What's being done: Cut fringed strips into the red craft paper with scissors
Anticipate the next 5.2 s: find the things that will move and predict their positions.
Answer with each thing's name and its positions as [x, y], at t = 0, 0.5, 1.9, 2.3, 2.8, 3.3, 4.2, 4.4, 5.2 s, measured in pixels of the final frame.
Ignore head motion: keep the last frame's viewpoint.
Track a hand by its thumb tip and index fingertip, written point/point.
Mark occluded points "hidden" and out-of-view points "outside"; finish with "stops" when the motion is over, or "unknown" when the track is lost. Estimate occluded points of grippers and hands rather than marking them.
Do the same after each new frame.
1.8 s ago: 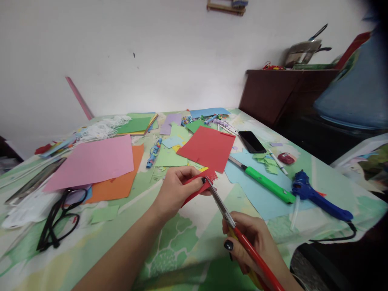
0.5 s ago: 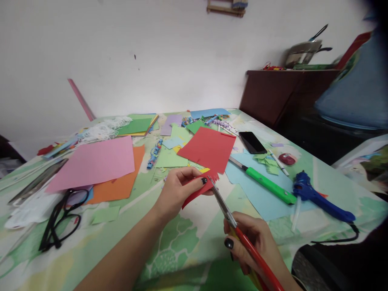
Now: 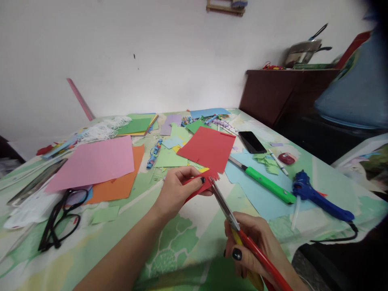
right hand: [230, 258]/[229, 241] [226, 256]/[229, 243] [219, 243]/[229, 242] [219, 242]/[227, 240] [219, 241]/[228, 241] [218, 242]/[228, 241] [230, 256]/[226, 238] [231, 258]/[226, 239] [226, 254]/[226, 239]

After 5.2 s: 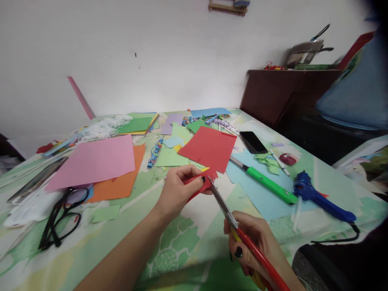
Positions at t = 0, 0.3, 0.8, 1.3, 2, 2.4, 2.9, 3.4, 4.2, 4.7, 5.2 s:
right hand: [229, 254]/[227, 239] [226, 251]/[228, 240] [221, 245]/[228, 241] [224, 245]/[227, 239] [235, 249]/[226, 237] [235, 252]/[226, 239] [227, 251]/[227, 240] [222, 248]/[228, 241] [221, 242]/[228, 240] [222, 244]/[228, 240] [236, 249]/[225, 239]

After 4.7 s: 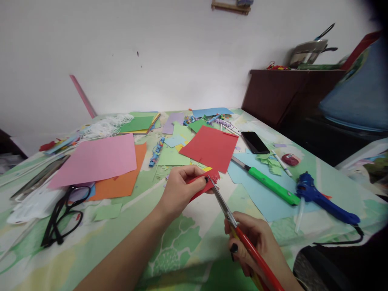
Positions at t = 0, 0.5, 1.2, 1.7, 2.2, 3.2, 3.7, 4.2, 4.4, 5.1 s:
red paper strip: [202, 181] [202, 181] [202, 181] [202, 181] [202, 180] [193, 163] [196, 157] [211, 135] [215, 141] [214, 151]
red and yellow handled scissors: [238, 230] [240, 231] [239, 230] [238, 230] [237, 229] [248, 169] [243, 157] [253, 169] [254, 172] [250, 178]
left hand: [209, 179]/[210, 182] [209, 178]/[209, 182] [208, 179]/[208, 182] [208, 180]/[209, 183] [209, 178]/[209, 182] [198, 158]/[195, 163] [198, 151]/[198, 156] [216, 135]/[216, 144] [219, 140]/[220, 148] [221, 150]/[221, 154]
right hand: [224, 244]/[230, 241] [240, 250]/[228, 240] [227, 250]/[229, 241] [229, 248]/[227, 239] [224, 244]/[228, 239] [234, 175]/[234, 177] [236, 161]/[229, 163] [258, 179]/[244, 175] [252, 184]/[242, 177] [240, 195]/[244, 182]

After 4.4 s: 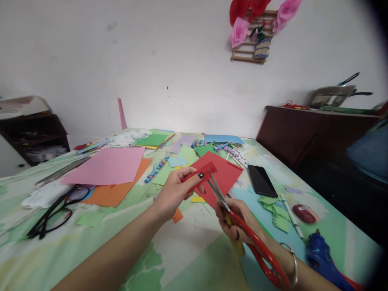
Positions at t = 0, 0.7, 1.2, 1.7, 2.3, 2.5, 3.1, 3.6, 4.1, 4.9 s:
red paper strip: [200, 172] [196, 182] stops
red and yellow handled scissors: [235, 218] [231, 224] [231, 225] [230, 226] [230, 226] [230, 226] [228, 225] [227, 225] [225, 225] [228, 226]
left hand: [204, 172]/[204, 180] [204, 182]/[203, 187] [205, 184]/[205, 187] [203, 185]/[202, 190] stops
right hand: [224, 234]/[224, 221] [213, 243]/[225, 227] [220, 239]/[224, 229] [217, 245]/[224, 231] [217, 241]/[224, 231] [218, 242]/[224, 230] [217, 240]/[224, 229] [220, 240]/[224, 229] [222, 243]/[224, 229] [213, 248]/[224, 232]

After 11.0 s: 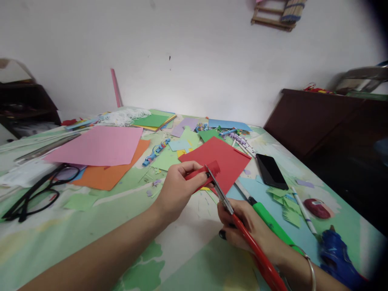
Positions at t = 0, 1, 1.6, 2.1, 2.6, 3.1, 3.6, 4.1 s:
red paper strip: [202, 171] [203, 168] [201, 160] [203, 165] [207, 169] stops
red and yellow handled scissors: [237, 220] [239, 219] [244, 212] [243, 215] stops
left hand: [212, 173]/[211, 177] [212, 170]/[210, 176] [206, 162]/[206, 168] [210, 166]/[209, 178] [215, 171]/[214, 190] stops
right hand: [226, 238]/[236, 225] [226, 236]/[238, 223] [225, 224]/[242, 217] [224, 233]/[240, 220] [226, 239]/[239, 221] [224, 235]/[239, 221] [222, 232]/[239, 221] [222, 232]/[239, 221]

